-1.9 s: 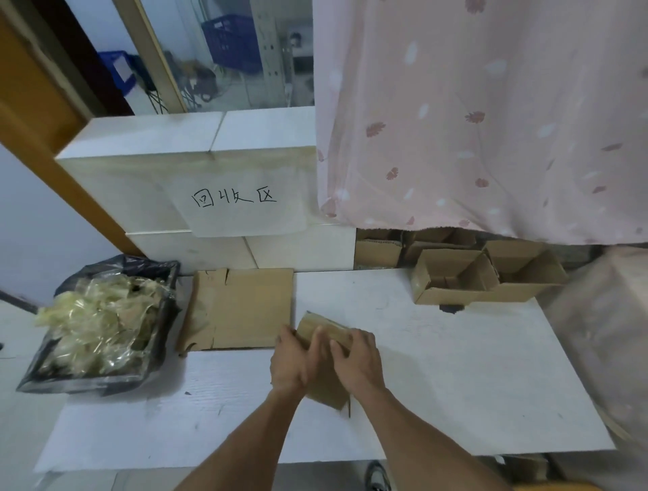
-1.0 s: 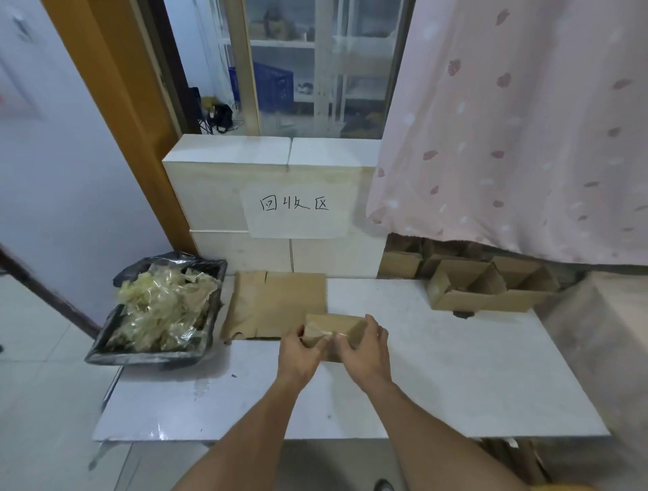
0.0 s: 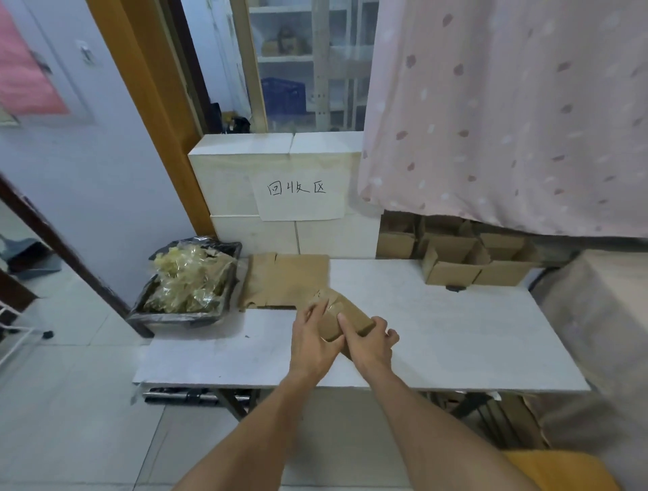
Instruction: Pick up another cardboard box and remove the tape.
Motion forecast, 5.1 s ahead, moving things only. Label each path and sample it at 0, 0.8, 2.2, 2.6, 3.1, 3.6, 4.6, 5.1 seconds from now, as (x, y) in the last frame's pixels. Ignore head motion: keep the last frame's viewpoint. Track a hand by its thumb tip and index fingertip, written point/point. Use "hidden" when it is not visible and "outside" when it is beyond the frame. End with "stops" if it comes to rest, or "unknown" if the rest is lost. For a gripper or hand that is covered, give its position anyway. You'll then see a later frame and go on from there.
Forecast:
small brown cardboard box: (340, 319) (273, 311) (299, 291) (340, 279) (380, 289) (385, 295) (353, 274) (345, 295)
strip of clear packing tape: (325, 305) (266, 300) (294, 282) (333, 274) (357, 285) (361, 297) (350, 275) (345, 296)
left hand: (348, 332)/(327, 297) (269, 329)/(263, 300) (303, 287)/(299, 275) (334, 285)/(331, 267) (375, 306)/(355, 280) (378, 309)/(358, 289) (363, 285)/(336, 269) (351, 300)/(329, 283)
right hand: (339, 316)/(369, 319) (255, 327)/(295, 306) (292, 301)/(303, 274) (325, 294)/(334, 264) (354, 280)/(351, 277) (366, 286)/(361, 289) (348, 276)/(358, 257) (343, 294)/(347, 288)

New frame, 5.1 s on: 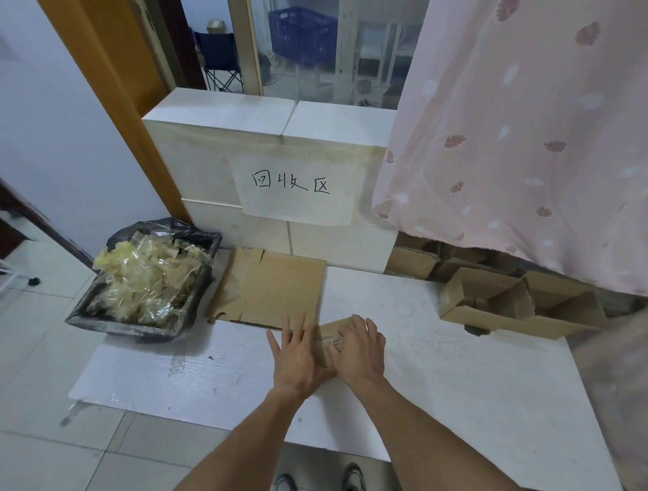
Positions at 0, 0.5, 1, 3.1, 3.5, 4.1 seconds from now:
small brown cardboard box: (332, 342) (307, 346) (304, 351) (295, 342) (296, 345) (298, 350)
strip of clear packing tape: (332, 343) (306, 346) (303, 352) hidden hidden hidden
left hand: (339, 354)/(315, 321) (325, 367)/(278, 321) (322, 370)/(286, 327) (272, 313)/(274, 307) (298, 330)/(291, 329) (287, 321)/(275, 320)
right hand: (330, 341)/(338, 329) (319, 349)/(310, 331) (305, 349)/(300, 340) unknown

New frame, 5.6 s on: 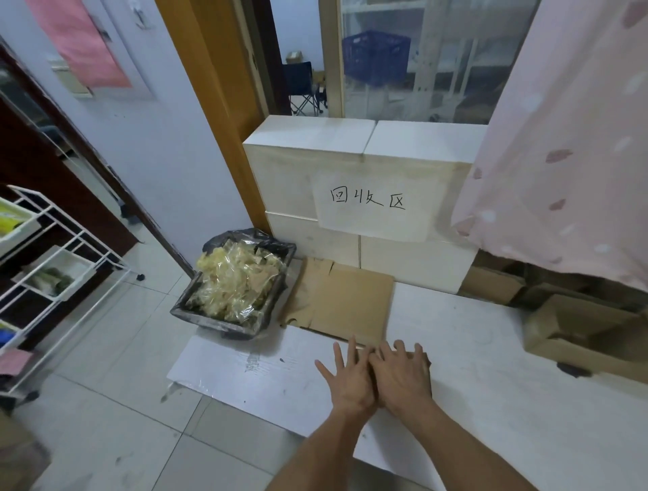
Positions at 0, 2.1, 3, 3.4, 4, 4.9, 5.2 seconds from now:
strip of clear packing tape: hidden hidden (401, 381) (401, 385) (407, 383) (419, 379) (423, 376)
left hand: (383, 392)/(368, 344) (390, 414)/(377, 378) (374, 395)/(369, 349) (383, 405)/(371, 349) (400, 401)/(388, 354) (398, 406)/(387, 348) (400, 410)/(386, 349)
right hand: (374, 377)/(373, 354) (401, 364)/(405, 361) (398, 371)/(406, 375) (403, 371)/(403, 375) (421, 384)/(413, 383) (429, 368)/(432, 374) (432, 374)/(428, 382)

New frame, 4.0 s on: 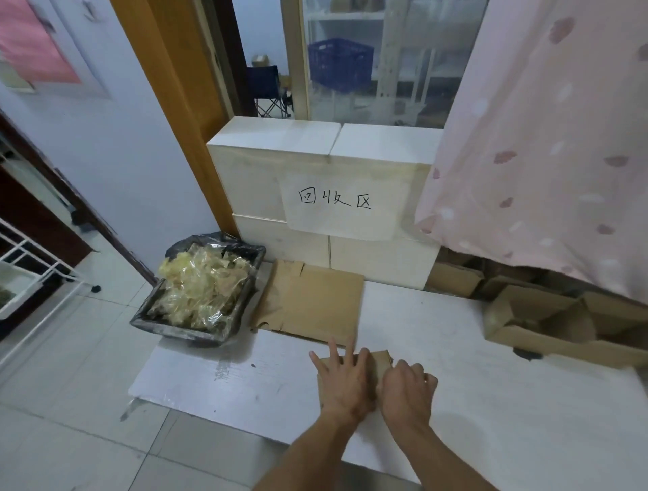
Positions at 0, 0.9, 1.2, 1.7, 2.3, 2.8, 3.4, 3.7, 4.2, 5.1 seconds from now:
small brown cardboard box: (359, 380) (355, 376) (352, 376) (359, 352) (387, 363) (380, 366) (342, 360) (348, 365) (325, 357) (398, 371)
strip of clear packing tape: (380, 380) (391, 375) (394, 372) (386, 347) hidden hidden (412, 354) (417, 361) (458, 372) (402, 341)
left hand: (373, 398)/(360, 352) (372, 403)/(360, 346) (374, 407)/(359, 348) (390, 376)/(352, 318) (390, 375)/(375, 319) (385, 374)/(378, 343) (337, 368)/(332, 326) (367, 378)/(364, 333) (340, 362)/(345, 322) (430, 356)/(412, 319)
right hand: (393, 380)/(385, 379) (399, 363)/(403, 369) (403, 369)/(399, 377) (398, 349)/(395, 352) (418, 335)/(416, 324) (401, 352)/(400, 340) (459, 364)/(461, 352) (457, 365)/(459, 349) (512, 384)/(521, 355) (415, 304)/(420, 293)

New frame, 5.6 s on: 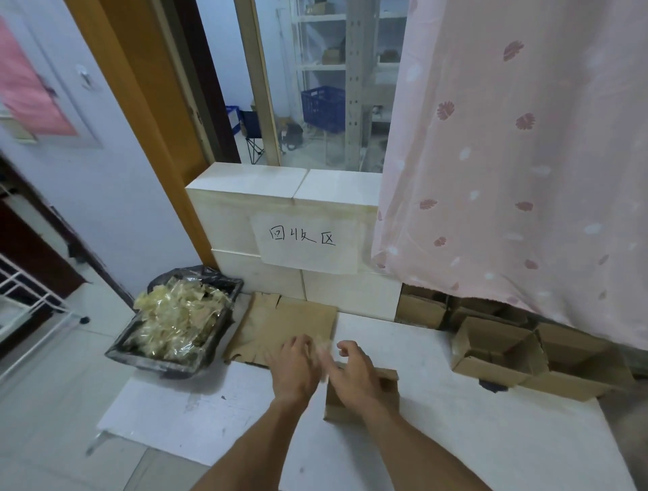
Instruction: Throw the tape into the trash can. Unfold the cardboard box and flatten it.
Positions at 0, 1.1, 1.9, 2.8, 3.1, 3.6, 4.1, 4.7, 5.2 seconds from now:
strip of clear packing tape: (322, 352) (189, 370) (173, 301) (165, 301) (168, 304) hidden hidden hidden hidden
left hand: (314, 351)/(312, 343) (175, 380)/(186, 380) (165, 311)/(168, 297) (160, 321)/(170, 304) (161, 316)/(167, 311) (153, 329)/(159, 314) (189, 342)/(198, 329) (330, 401)/(331, 380) (363, 382)/(333, 369)
right hand: (320, 349)/(334, 344) (202, 377)/(202, 369) (179, 303)/(183, 308) (160, 317)/(179, 288) (172, 309)/(173, 288) (166, 327)/(167, 312) (204, 346)/(207, 334) (338, 411)/(354, 381) (382, 406)/(381, 396)

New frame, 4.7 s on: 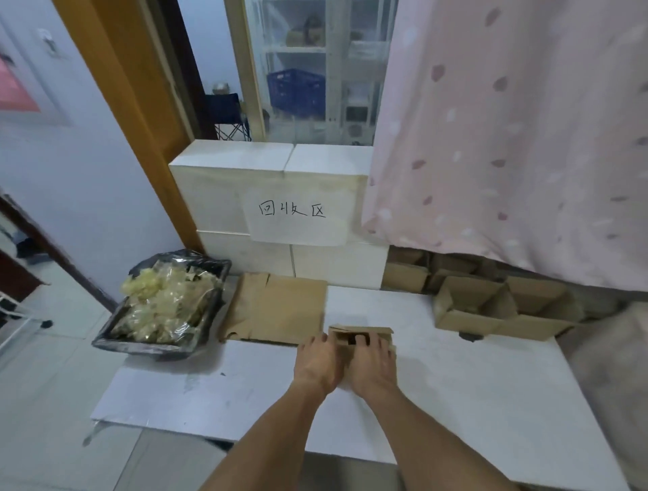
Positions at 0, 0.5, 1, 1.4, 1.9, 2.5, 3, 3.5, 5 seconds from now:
small brown cardboard box: (359, 351) (367, 362) (358, 370) (359, 357) (365, 359) (376, 385) (375, 369) (366, 349) (356, 350)
left hand: (336, 356)/(333, 338) (363, 337)/(334, 329) (364, 346)/(336, 321) (363, 337)/(345, 312) (370, 347)/(353, 322) (351, 361)/(354, 358) (354, 338)/(371, 331) (346, 338)/(353, 320) (328, 338)/(334, 310)
right hand: (344, 363)/(355, 337) (382, 356)/(380, 348) (377, 339)/(390, 327) (374, 325)/(388, 323) (387, 326)/(396, 332) (389, 363)/(409, 377) (405, 345)/(401, 377) (410, 333)/(399, 344) (395, 341)/(386, 338)

